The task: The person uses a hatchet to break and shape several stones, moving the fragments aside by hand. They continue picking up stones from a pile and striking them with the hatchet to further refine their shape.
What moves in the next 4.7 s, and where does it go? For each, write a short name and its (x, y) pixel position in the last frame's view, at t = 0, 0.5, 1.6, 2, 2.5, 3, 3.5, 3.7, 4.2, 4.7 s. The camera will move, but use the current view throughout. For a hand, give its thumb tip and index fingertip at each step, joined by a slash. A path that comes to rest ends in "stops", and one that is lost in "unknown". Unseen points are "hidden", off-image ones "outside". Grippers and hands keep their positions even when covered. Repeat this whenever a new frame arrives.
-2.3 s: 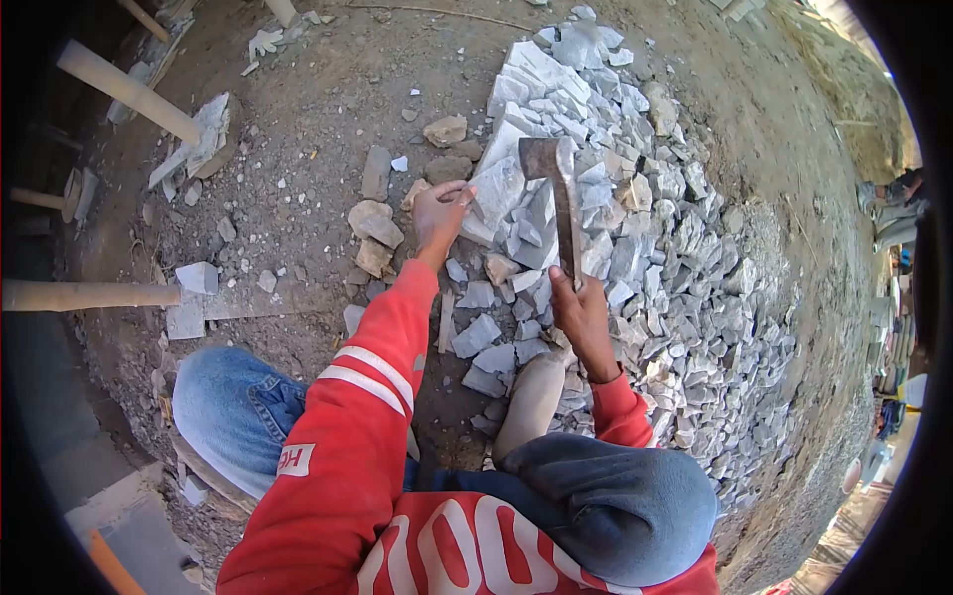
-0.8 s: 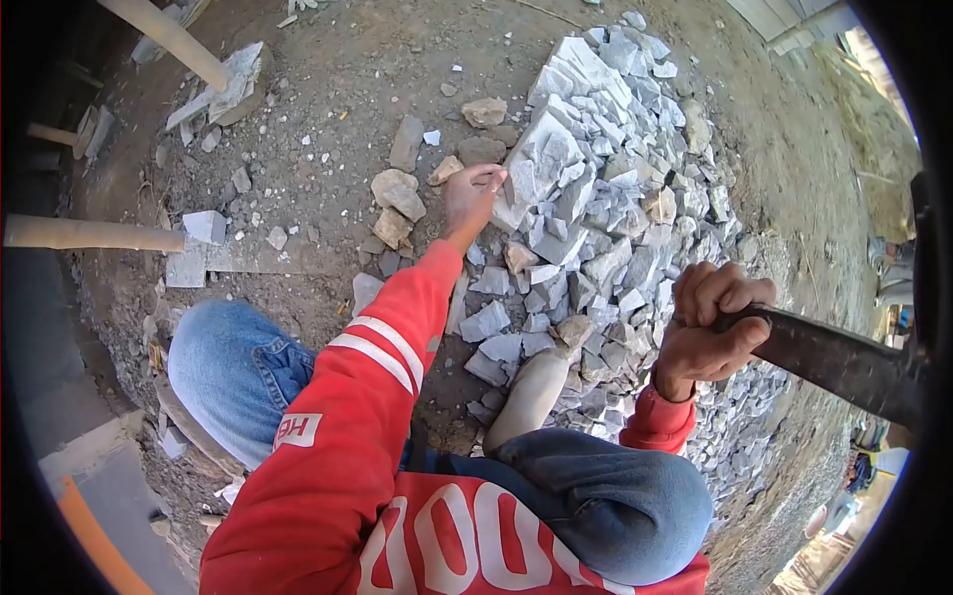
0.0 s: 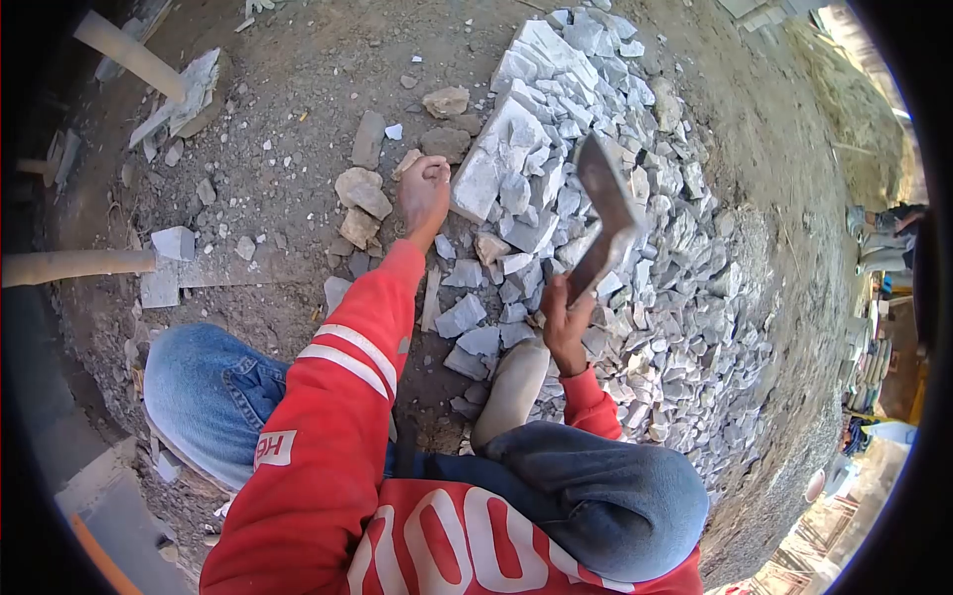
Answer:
metal hatchet: (614, 226) (778, 322) (626, 277) (842, 331) (670, 143) (543, 185) (523, 206) (598, 165) (513, 215) (592, 179)
long pale stone slab: (493, 161) (493, 161) (493, 161) (493, 161) (493, 161) (493, 161) (493, 161) (493, 161) (493, 161) (526, 152)
squarish white stone fragment: hidden hidden (513, 180) (487, 179) (483, 181) (473, 181) (479, 176) (479, 174) (460, 178) hidden
left hand: (445, 169)/(443, 163) (457, 172)/(453, 159) (499, 187)/(489, 173) (469, 188)/(454, 176) (473, 182)/(461, 171) (461, 179)/(453, 171) (486, 190)/(463, 169) (482, 186)/(468, 164) (464, 185)/(458, 167) (503, 209)/(482, 151)
right hand: (555, 282)/(553, 303) (642, 283)/(625, 298) (600, 305)/(596, 307) (780, 310)/(756, 264) (635, 232)/(614, 238) (547, 243)/(543, 264) (534, 243)/(543, 250) (582, 236)/(574, 261) (518, 270)/(528, 285) (575, 220)/(576, 232)

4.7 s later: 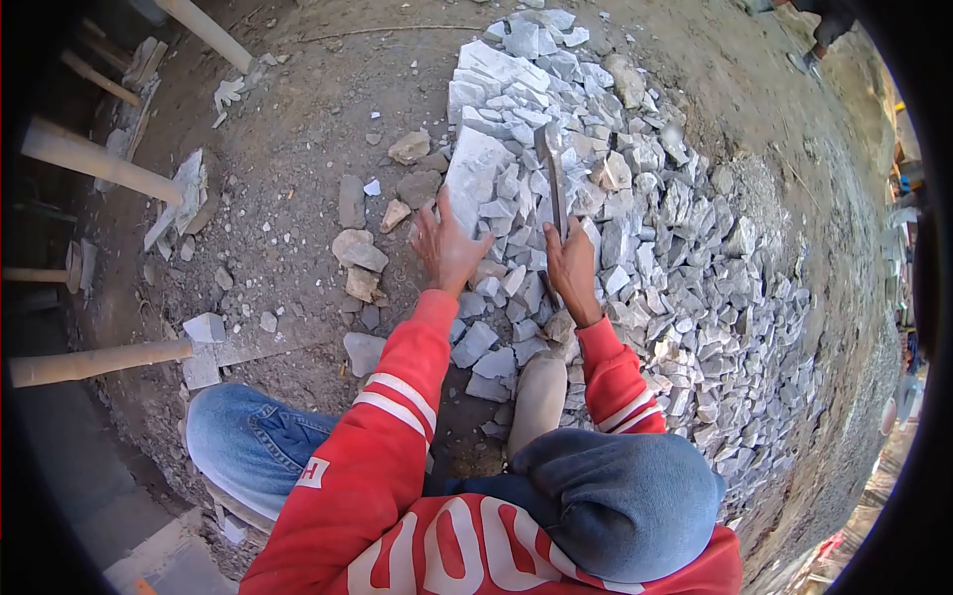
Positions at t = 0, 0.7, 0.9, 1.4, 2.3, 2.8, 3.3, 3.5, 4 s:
metal hatchet: (555, 181) (539, 235) (527, 222) (579, 231) (805, 288) outside (616, 202) (604, 238) (659, 122)
long pale stone slab: (472, 178) (431, 230) (438, 224) (438, 217) (417, 230) (411, 235) (433, 228) stops
flat grey stone fragment: hidden hidden hidden hidden hidden (483, 175) (483, 175) (489, 164) (410, 218)
left hand: (480, 235)/(443, 187) (413, 282)/(391, 226) (424, 272)/(395, 223) (428, 254)/(400, 209) (403, 224)/(393, 228) (401, 221)/(392, 227) (461, 188)/(477, 173) (462, 178)/(471, 158) (402, 232)/(383, 232)
right hand: (549, 226)/(556, 237) (534, 293)/(537, 300) (532, 279)/(534, 288) unknown

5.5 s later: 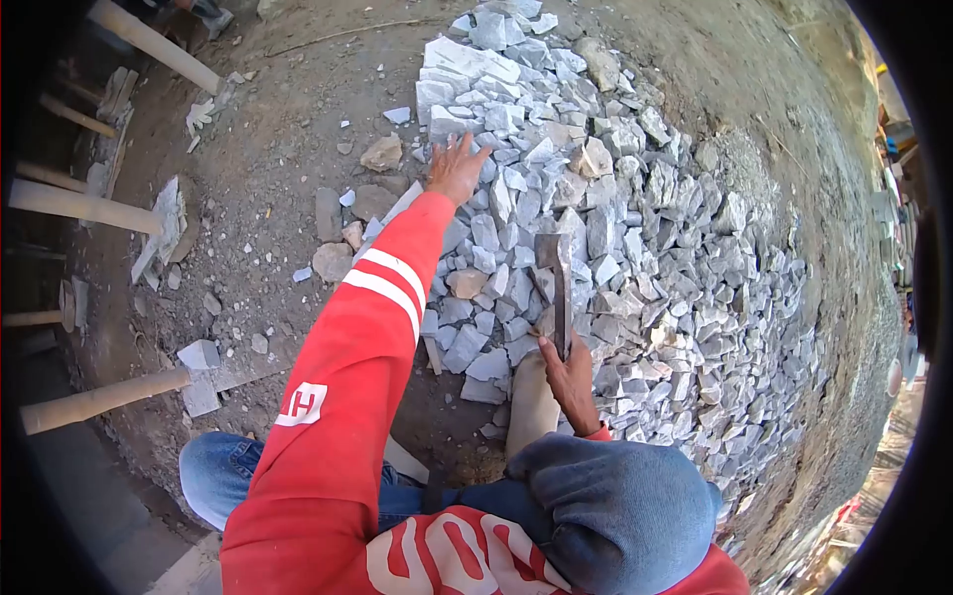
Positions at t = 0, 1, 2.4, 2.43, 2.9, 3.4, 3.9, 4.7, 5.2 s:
metal hatchet: (561, 283) (541, 235) (417, 250) (425, 258) (536, 222) (731, 220) (647, 10) (525, 245) (657, 64)
long pale stone slab: (405, 208) (405, 208) (405, 208) (405, 208) (396, 234) (388, 243) (398, 247) (389, 265) (389, 265)
small bluish stone piece: (450, 129) (408, 219) (390, 238) (386, 244) hidden hidden hidden hidden hidden
flat white stone shard: hidden hidden hidden hidden hidden hidden (429, 205) (382, 218) (392, 224)
left hand: (464, 177)/(486, 146) (409, 243)/(379, 205) (370, 245)/(359, 235) (369, 246)/(358, 235) (408, 228)/(385, 210) (393, 240)/(370, 229) (402, 224)/(389, 201) (384, 236)/(367, 226) (343, 223)/(341, 223)
right hand: (542, 340)/(549, 345) (538, 310)/(533, 313) (447, 302)/(462, 312) (447, 300)/(465, 311) (534, 291)/(535, 314) (516, 267)/(519, 277) (548, 164)/(565, 212) (524, 310)/(530, 313) (469, 264)/(486, 217)

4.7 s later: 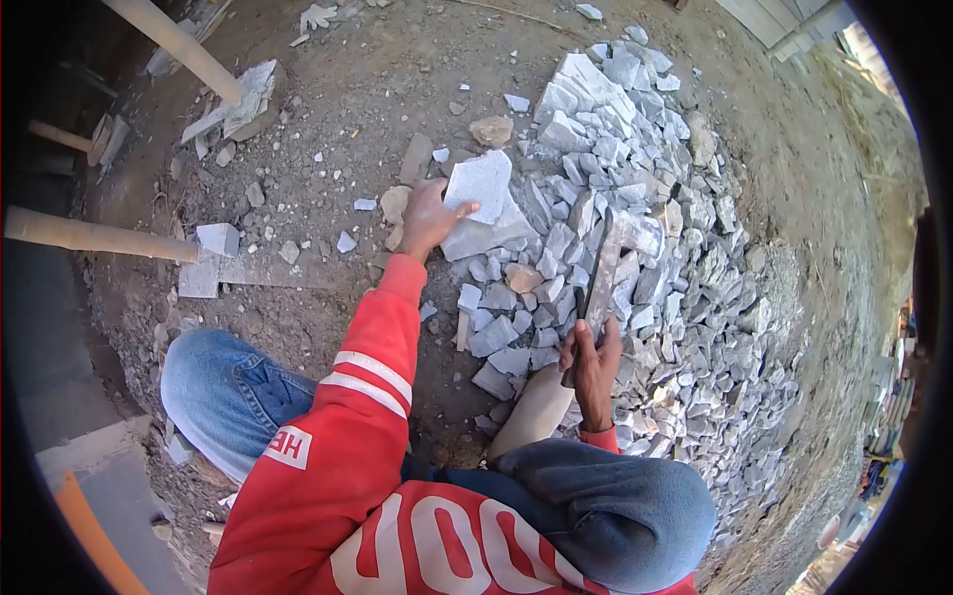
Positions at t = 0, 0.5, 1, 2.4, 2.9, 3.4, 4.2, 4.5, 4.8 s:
metal hatchet: (609, 265) (801, 183) (615, 193) (859, 256) (563, 122) (539, 214) (540, 178) (526, 212) (515, 240)
long pale stone slab: (488, 231) (488, 231) (488, 231) (488, 210) (486, 211) (488, 214) (485, 215) (485, 214) (471, 221)
left hand: (474, 203)/(458, 187) (443, 173)/(434, 173) (476, 225)/(458, 190) (476, 229)/(451, 189) (478, 225)/(451, 186) (481, 229)/(455, 193) (459, 205)/(446, 195) (451, 202)/(442, 197) (451, 200)/(444, 197)
right hand: (586, 320)/(587, 326) (606, 256)/(628, 226) (587, 274)/(591, 279) unknown

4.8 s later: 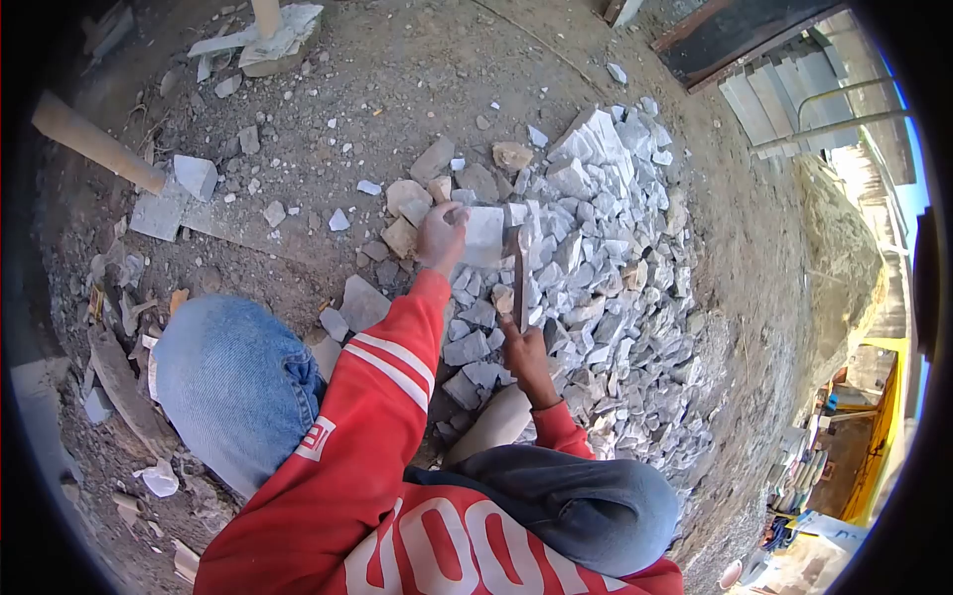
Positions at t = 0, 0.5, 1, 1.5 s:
metal hatchet: (521, 265) (805, 319) (582, 337) (765, 251)
long pale stone slab: (484, 237) (501, 236) (493, 253) (493, 253)
thick pale stone chunk: hidden hidden (534, 207) (468, 227)
left hand: (469, 211)/(458, 205) (519, 246)/(514, 198) (528, 238)/(528, 180) (468, 242)/(437, 206)
right hand: (509, 315)/(510, 341) (709, 304)/(695, 313) (552, 364)/(545, 372) (710, 319)/(690, 295)

